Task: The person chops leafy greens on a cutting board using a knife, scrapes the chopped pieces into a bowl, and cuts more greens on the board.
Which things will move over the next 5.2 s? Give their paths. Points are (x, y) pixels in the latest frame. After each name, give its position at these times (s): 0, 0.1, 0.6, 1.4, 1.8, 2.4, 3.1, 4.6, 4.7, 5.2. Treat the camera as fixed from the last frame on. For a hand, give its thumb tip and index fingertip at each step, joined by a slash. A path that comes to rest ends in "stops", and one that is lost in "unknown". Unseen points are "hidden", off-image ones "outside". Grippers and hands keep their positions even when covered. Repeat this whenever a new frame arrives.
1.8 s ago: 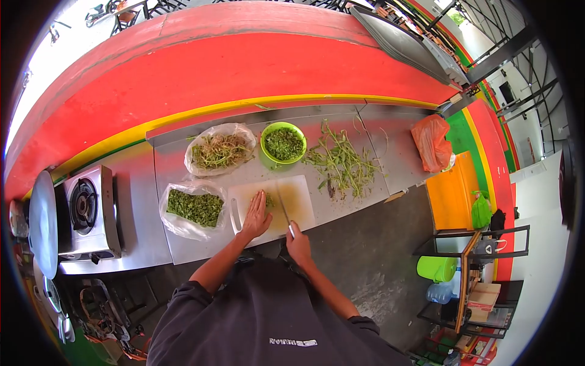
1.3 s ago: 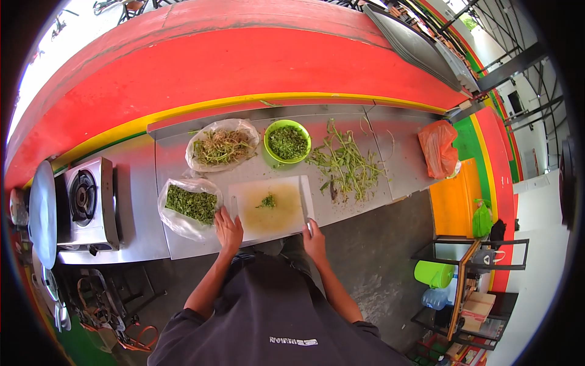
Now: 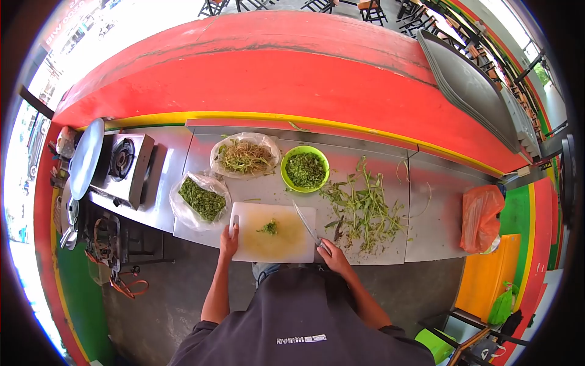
kitchen knife: (307, 226) (307, 227) (309, 234) (320, 195) (318, 189) (308, 225) (305, 204) (352, 174) (367, 182) (397, 222)
white cutting board: (273, 233) (274, 234) (279, 220) (289, 216) (291, 216) (286, 208) (289, 213) (276, 229) (276, 232) (272, 226)
small heap of chopped greens: (269, 228) (269, 228) (275, 212) hidden hidden hidden hidden hidden hidden hidden
left hand: (235, 222)/(234, 226) (237, 224)/(239, 232) (237, 210)/(243, 218) (248, 202)/(254, 212) (251, 202)/(256, 210) (243, 200)/(250, 207) (245, 202)/(251, 209) (234, 219)/(239, 224) (236, 221)/(241, 229) (236, 217)/(235, 216)
right hand: (318, 246)/(321, 236) (319, 246)/(321, 236) (322, 242)/(320, 232) (331, 201)/(330, 191) (328, 203)/(329, 195) (336, 222)/(332, 212) (327, 210)/(326, 199) (359, 198)/(362, 201) (367, 204)/(368, 210) (386, 234)/(386, 236)

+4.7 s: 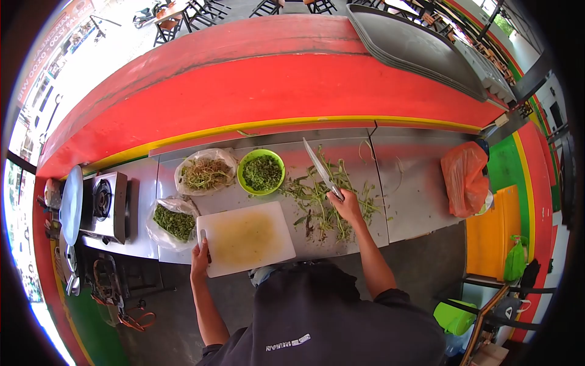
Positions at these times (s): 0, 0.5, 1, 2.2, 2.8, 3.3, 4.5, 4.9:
kitchen knife: (323, 170) (368, 203) (343, 216) (262, 223) (251, 250) (253, 250) (272, 251) (264, 247)
leafy green stalk: hidden hidden hidden (281, 253) (219, 240) stops
left hand: (204, 235)/(211, 242) (207, 232)/(208, 231) (213, 223)/(212, 221) (276, 254)/(276, 246) (241, 228)/(240, 227) (239, 232)/(239, 230) (230, 206)/(232, 204) (200, 208)/(200, 205)
right hand: (327, 193)/(332, 198) (359, 219)/(360, 221) (345, 229)/(350, 229) (282, 254)/(287, 250) (260, 273)/(265, 265) (259, 270)/(264, 261) (268, 272)/(273, 266) (263, 267)/(267, 262)

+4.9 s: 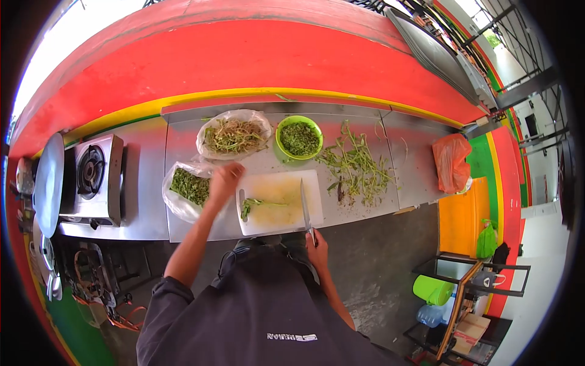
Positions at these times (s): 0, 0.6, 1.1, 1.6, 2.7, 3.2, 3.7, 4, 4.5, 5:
kitchen knife: (306, 211) (315, 211) (308, 212) (303, 222) (301, 230) (303, 231) (303, 234) (303, 231) (304, 230) (302, 225)
leafy green stalk: (259, 204) (258, 196) (277, 191) (276, 196) (277, 201) (280, 202) (280, 203) (280, 205) (280, 208) (282, 222)
left hand: (244, 170)/(242, 168) (285, 210)/(280, 208) (279, 215)/(277, 213) (281, 223)/(277, 218) (282, 229)/(278, 225) (285, 230)/(281, 227) (285, 230)/(280, 227) (283, 233)/(279, 230) (284, 235)/(280, 233) (288, 240)/(284, 237)
right hand: (308, 232)/(309, 227) (315, 229)/(315, 225) (314, 232)/(315, 225) (316, 239)/(314, 232) (316, 243)/(314, 239) (319, 246)/(314, 245) (317, 247)/(314, 248) (317, 245)/(315, 245) (317, 241)/(316, 235) (316, 236)/(315, 227)

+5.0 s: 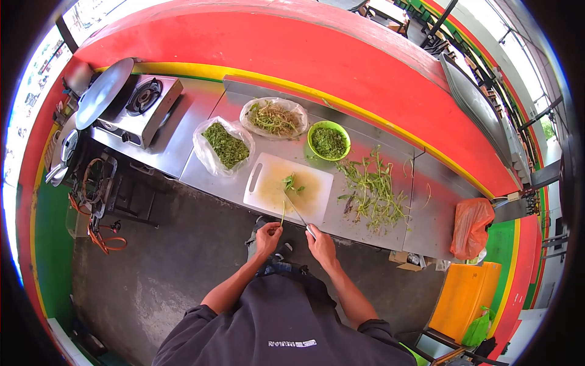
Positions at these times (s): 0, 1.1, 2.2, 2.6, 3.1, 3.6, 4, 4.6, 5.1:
kitchen knife: (299, 214) (290, 196) (314, 214) (312, 211) (311, 206) (310, 202) (309, 200) (308, 200) (305, 195)
leafy green stalk: (283, 207) (281, 186) (302, 194) stops
left hand: (280, 225)/(278, 221) (277, 197)/(274, 195) (300, 198)/(306, 195) stops
right hand: (307, 230)/(311, 223) (287, 216)/(291, 210) (316, 239)/(320, 226) (312, 235)/(317, 222) (310, 226)/(316, 213) (309, 222)/(315, 208) (307, 217)/(314, 203) stops

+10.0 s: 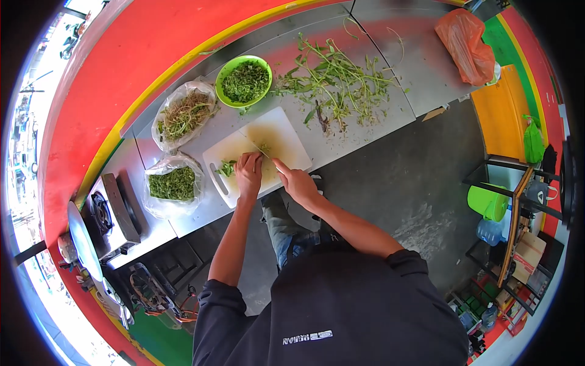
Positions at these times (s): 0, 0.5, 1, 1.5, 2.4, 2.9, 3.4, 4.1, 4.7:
kitchen knife: (262, 152) (263, 153) (260, 153) (263, 159) (263, 159) (260, 156) (258, 155) (270, 148) (270, 169)
left hand: (260, 156)/(260, 152) (259, 157)/(259, 152) (258, 159)/(258, 155) (257, 159)/(257, 155) (255, 158)/(255, 155) (255, 160)/(255, 154) (255, 159)/(254, 154) (229, 178)/(226, 167) (226, 178)/(232, 170)
right hand: (279, 172)/(276, 156) (278, 172)/(275, 156) (277, 172)/(274, 156) (276, 174)/(273, 159) (276, 174)/(274, 160) (277, 174)/(275, 160) (275, 173)/(273, 158) (286, 171)/(286, 155) (281, 193)/(285, 176)

